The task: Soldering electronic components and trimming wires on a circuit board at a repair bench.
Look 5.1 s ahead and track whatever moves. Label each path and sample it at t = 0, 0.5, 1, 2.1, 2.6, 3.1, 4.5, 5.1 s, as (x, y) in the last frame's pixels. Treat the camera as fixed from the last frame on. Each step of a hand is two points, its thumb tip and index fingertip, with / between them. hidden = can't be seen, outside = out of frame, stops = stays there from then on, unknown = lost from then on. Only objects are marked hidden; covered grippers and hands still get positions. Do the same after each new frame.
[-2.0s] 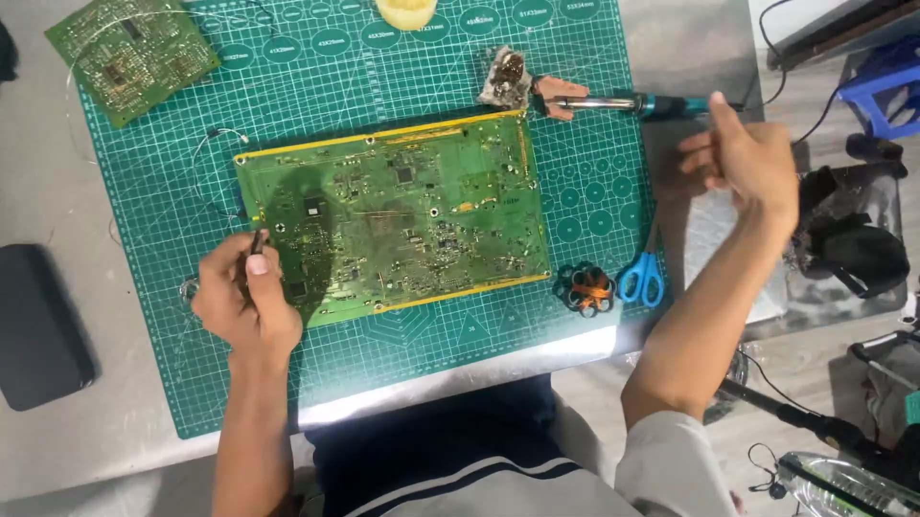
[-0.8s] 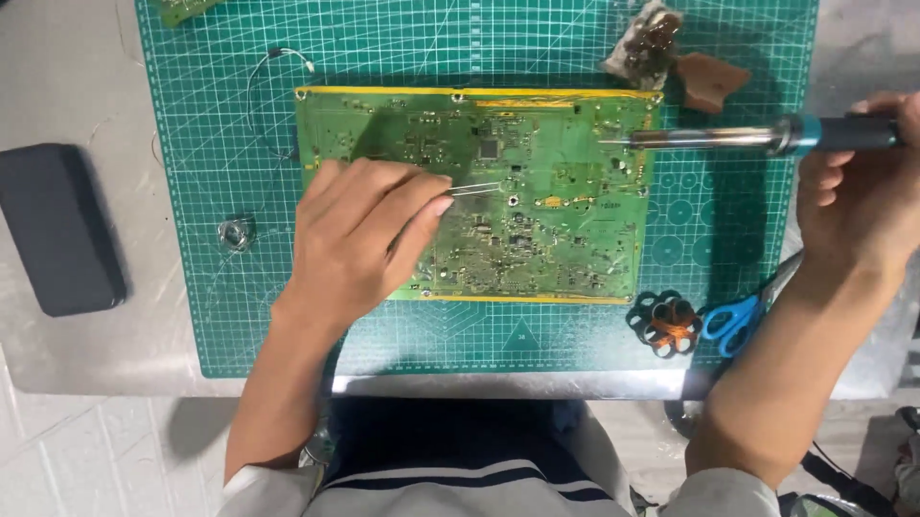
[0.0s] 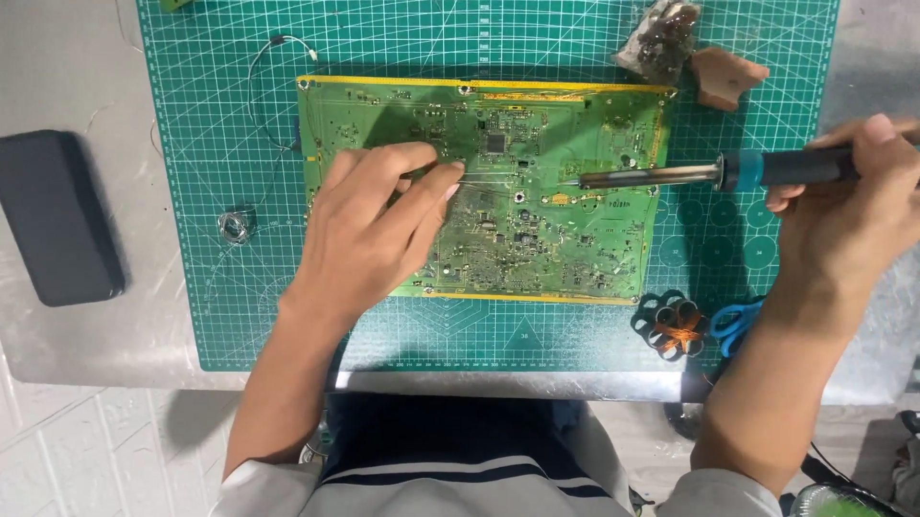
teal and black soldering iron: (746, 169) (740, 164) (700, 172) (780, 138) hidden hidden (707, 171) (700, 174)
metal tweezers: (464, 177) (471, 189) (472, 183) (205, 111) (230, 152) stops
small coil of solder wire: (234, 225) (234, 225) (234, 225) (234, 225) (234, 225) (229, 243) (407, 175) (436, 173)
left hand: (447, 180)/(455, 173) (438, 188)/(456, 184) (439, 181)/(456, 187) (184, 125)/(181, 113) (103, 117)/(116, 107) (234, 242)/(204, 225) (394, 185)/(423, 174) (412, 172)/(455, 176)
right hand: (867, 129)/(819, 153) (858, 129)/(825, 152) (809, 132)/(791, 157) (871, 145)/(843, 150) unknown

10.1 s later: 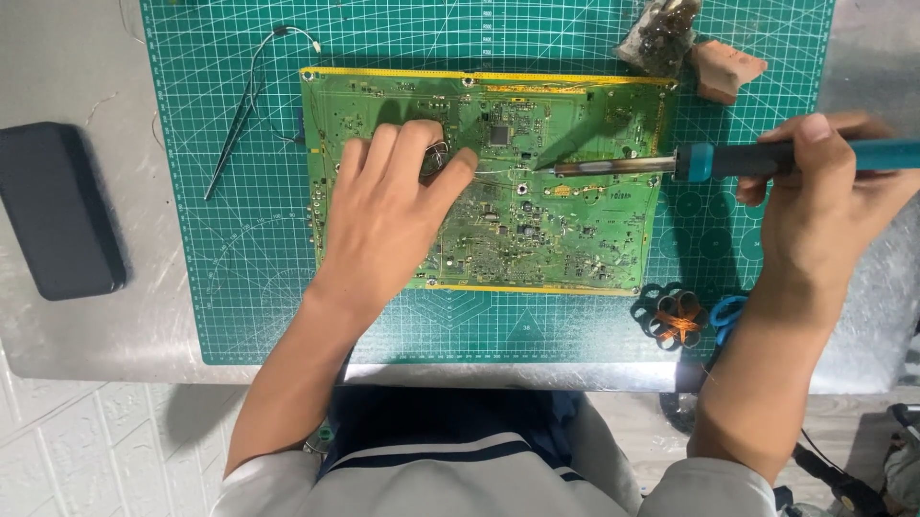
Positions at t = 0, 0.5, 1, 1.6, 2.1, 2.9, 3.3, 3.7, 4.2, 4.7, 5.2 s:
teal and black soldering iron: (699, 161) (697, 162) (698, 163) (699, 162) (697, 163) (697, 162) (713, 158) (713, 153) (720, 152) (726, 151) (736, 134)
small coil of solder wire: (436, 155) (434, 156) (435, 156) (444, 156) (444, 157) (442, 154) (280, 203) (255, 254) (231, 303) (231, 303) (219, 310)
left hand: (414, 166)/(462, 158) (411, 168)/(461, 156) (412, 167)/(463, 158) (412, 164)/(469, 157) (411, 167)/(469, 158) (418, 164)/(467, 154) (333, 205)/(335, 190) (256, 285)/(231, 258) (247, 117)/(219, 104) (143, 218)/(154, 209) (243, 320)/(211, 285)
right hand: (807, 126)/(802, 141) (807, 124)/(801, 144) (807, 125)/(800, 140) (808, 125)/(800, 145) (805, 125)/(796, 142) (807, 123)/(804, 140) (830, 119)/(834, 129) (825, 114)/(791, 137) (834, 116)/(802, 137) (837, 118)/(797, 135) (834, 120)/(793, 124)

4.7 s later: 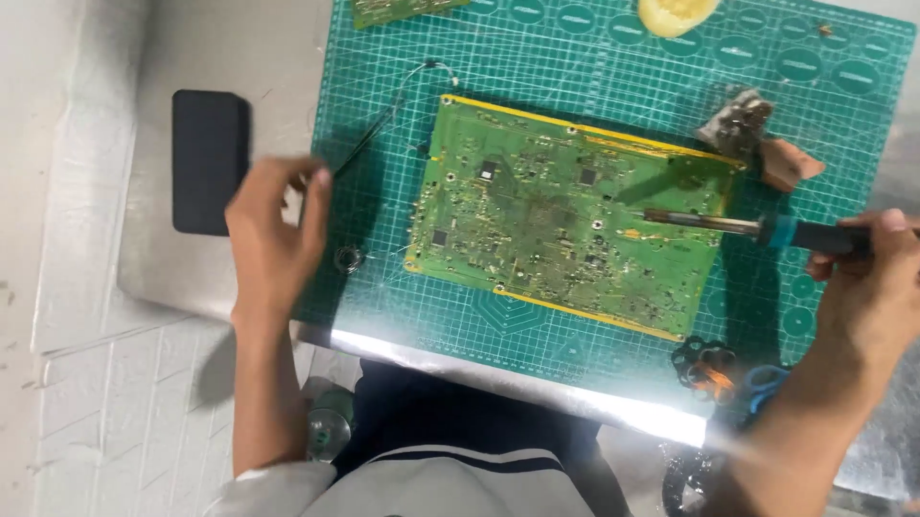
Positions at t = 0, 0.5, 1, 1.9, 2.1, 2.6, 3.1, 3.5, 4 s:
teal and black soldering iron: (781, 231) (789, 222) (776, 227) (754, 229) stops
small coil of solder wire: (348, 258) (337, 262) (358, 262) (534, 193) (537, 194) (535, 196) (535, 196) (535, 196) hidden
left hand: (323, 172)/(325, 168) (353, 275)/(337, 240) (385, 246)/(390, 241) (533, 187)/(563, 192) (527, 185)/(567, 193) (518, 186)/(565, 195) (509, 188)/(568, 196) (509, 188)/(567, 196) (542, 173)/(555, 170)
right hand: (886, 219)/(847, 229) (882, 224)/(843, 223) (889, 206)/(862, 227) (855, 209)/(838, 227) (853, 210)/(835, 228) (852, 208)/(829, 227) (853, 212)/(840, 224) (850, 212)/(838, 225) (849, 211)/(828, 226)

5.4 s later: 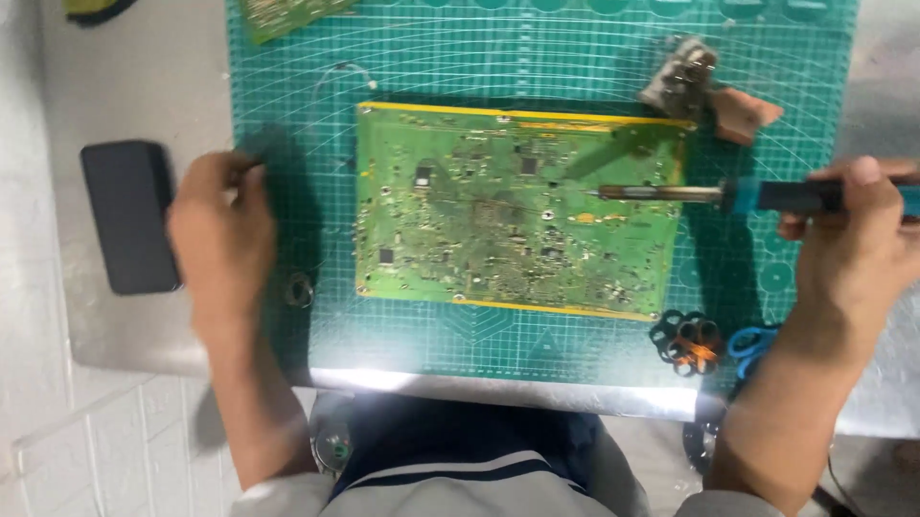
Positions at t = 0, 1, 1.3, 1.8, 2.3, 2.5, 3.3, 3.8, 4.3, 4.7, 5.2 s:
teal and black soldering iron: (745, 195) (881, 166) (882, 180) (883, 173) (860, 172) (858, 168) (800, 179) (799, 181) (808, 176) (817, 170) (820, 167)
metal tweezers: (241, 180) (238, 149) (239, 156) (246, 154) stops
flower-shaped copper wire spool: (694, 349) (694, 349) (694, 349) (694, 349) (707, 343) (661, 336) (371, 290) (386, 292) (284, 286) (237, 228) (264, 240)
left hand: (251, 176)/(253, 170) (249, 155)/(247, 142) (259, 152)/(252, 134) (675, 410)/(694, 402) (722, 380)/(726, 368) (724, 380)/(731, 388) (425, 268)/(433, 267) (386, 271)/(398, 277) (281, 307)/(299, 243) (270, 216)/(225, 169) (246, 227)/(234, 199)
right hand: (859, 167)/(832, 182) outside outside outside outside outside outside/(874, 174) outside/(868, 172) (905, 183)/(865, 180) (919, 192)/(879, 199) outside/(884, 191)

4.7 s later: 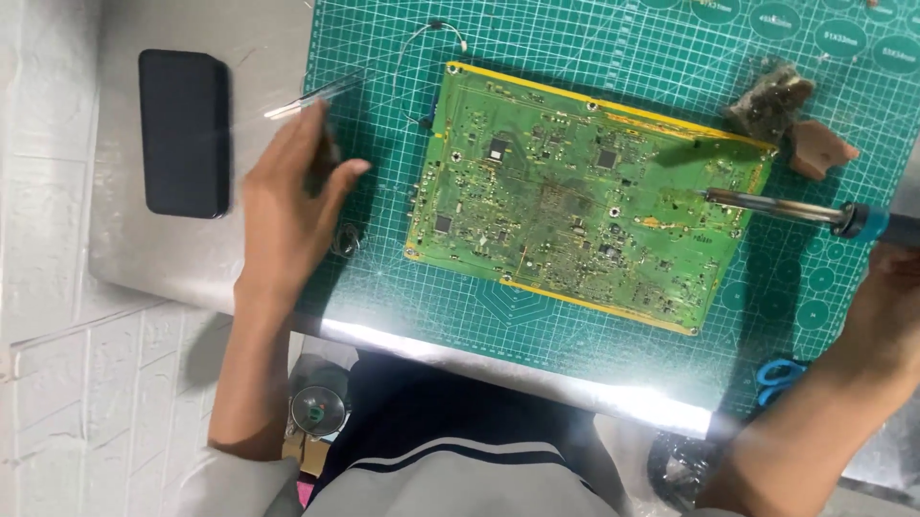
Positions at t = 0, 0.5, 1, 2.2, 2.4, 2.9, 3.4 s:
flower-shaped copper wire spool: (322, 167) (347, 184) (343, 167) (346, 142) (344, 151) (358, 158) hidden
left hand: (356, 161)/(324, 103) (327, 168)/(328, 135) (286, 155)/(293, 142) (312, 131)/(313, 126) (319, 142)/(302, 113) (341, 154)/(336, 143) (382, 138)/(383, 140)

